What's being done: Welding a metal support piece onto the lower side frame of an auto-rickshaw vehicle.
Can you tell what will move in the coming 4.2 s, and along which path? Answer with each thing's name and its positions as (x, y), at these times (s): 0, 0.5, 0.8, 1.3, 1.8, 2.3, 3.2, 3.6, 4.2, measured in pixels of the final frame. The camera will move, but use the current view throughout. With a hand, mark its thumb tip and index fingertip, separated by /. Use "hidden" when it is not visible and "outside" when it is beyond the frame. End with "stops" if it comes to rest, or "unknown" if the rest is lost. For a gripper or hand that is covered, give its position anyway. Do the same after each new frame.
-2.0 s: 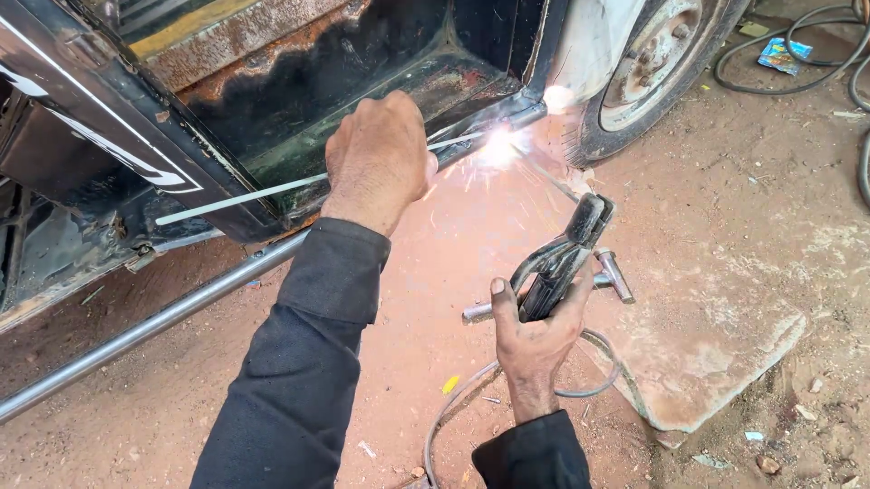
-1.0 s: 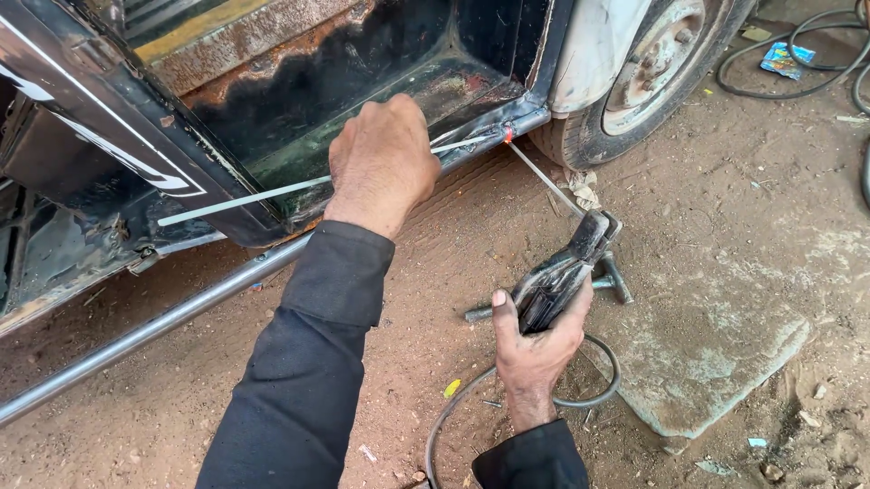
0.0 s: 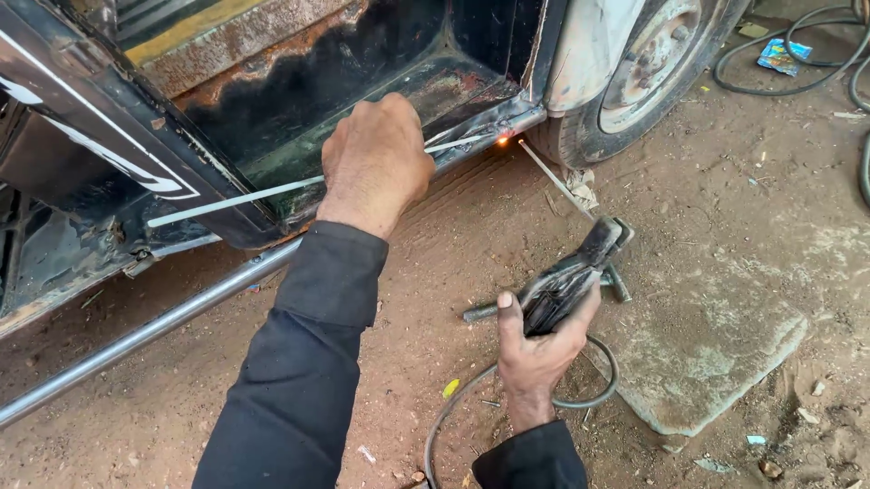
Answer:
black welding electrode holder with electrode: (571, 278) (559, 269) (560, 271) (558, 274) (558, 270) (550, 269) (560, 272) (557, 269) (604, 289)
right hand: (509, 293)/(589, 269) (497, 289)/(566, 256) (500, 289)/(568, 261) (500, 291)/(571, 263) (499, 288)/(560, 259) (496, 291)/(557, 261) (498, 290)/(567, 262) (497, 290)/(563, 260) (542, 300)/(618, 287)

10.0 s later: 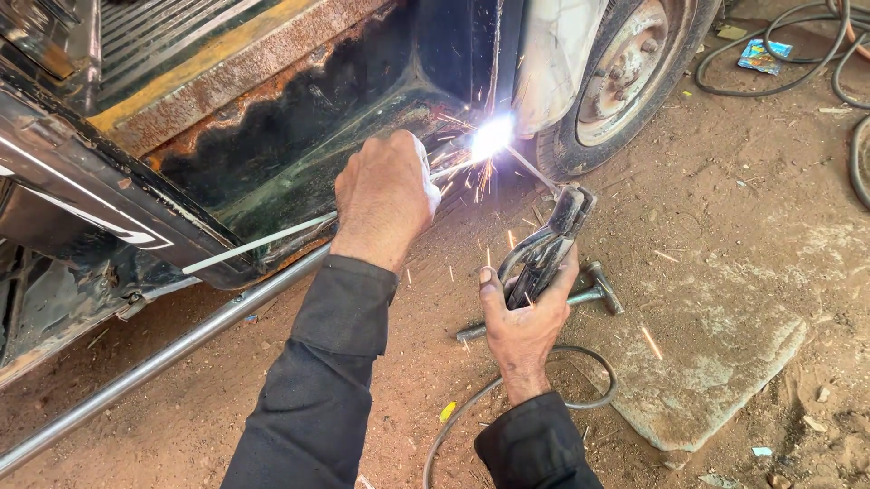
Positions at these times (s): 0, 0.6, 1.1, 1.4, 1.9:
black welding electrode holder with electrode: (546, 249) (548, 248) (545, 248) (545, 246) (576, 284)
right hand: (488, 273)/(568, 236) (489, 275)/(590, 232) (487, 274)/(585, 230) (486, 273)/(581, 229) (520, 300)/(615, 270)

